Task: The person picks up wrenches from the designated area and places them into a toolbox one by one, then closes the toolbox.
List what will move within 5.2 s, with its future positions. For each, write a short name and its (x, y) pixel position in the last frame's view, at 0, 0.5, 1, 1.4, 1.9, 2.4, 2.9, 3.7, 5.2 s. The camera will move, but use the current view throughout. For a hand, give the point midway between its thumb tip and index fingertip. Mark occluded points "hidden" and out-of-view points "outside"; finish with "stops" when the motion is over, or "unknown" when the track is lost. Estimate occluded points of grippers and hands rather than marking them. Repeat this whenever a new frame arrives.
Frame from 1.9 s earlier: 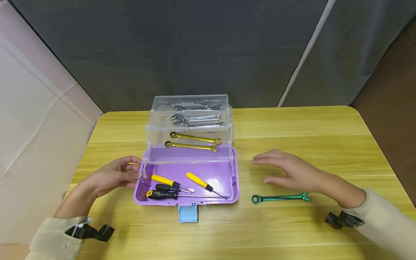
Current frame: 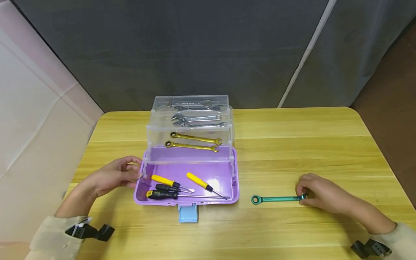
green ratchet wrench: (281, 199) (281, 199) (285, 194) (287, 193) (286, 193) (288, 186) (288, 175) (270, 157) (214, 148)
right hand: (289, 199) (290, 197) (286, 192) (284, 190) (283, 190) (286, 185) (287, 174) (269, 157) (212, 148)

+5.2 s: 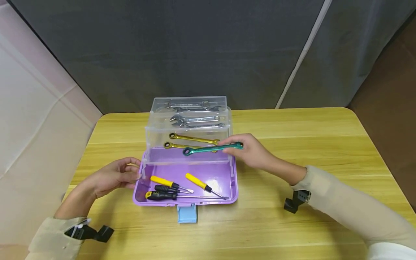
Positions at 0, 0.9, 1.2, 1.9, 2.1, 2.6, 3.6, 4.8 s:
green ratchet wrench: (213, 148) (200, 147) (197, 147) (196, 152) stops
left hand: (134, 172) (134, 171) (134, 171) (133, 171) (133, 171) (134, 172) (121, 121) (148, 131)
right hand: (211, 148) (203, 145) (207, 146) (208, 155) (209, 155) (209, 154) (231, 106) (220, 123)

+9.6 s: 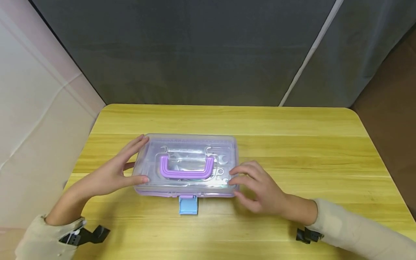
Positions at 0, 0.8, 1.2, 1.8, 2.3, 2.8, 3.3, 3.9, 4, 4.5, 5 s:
right hand: (222, 186) (196, 214) (188, 211) (178, 211) (175, 202) (177, 205) (180, 208) (181, 208) (181, 208) (181, 207) (184, 203)

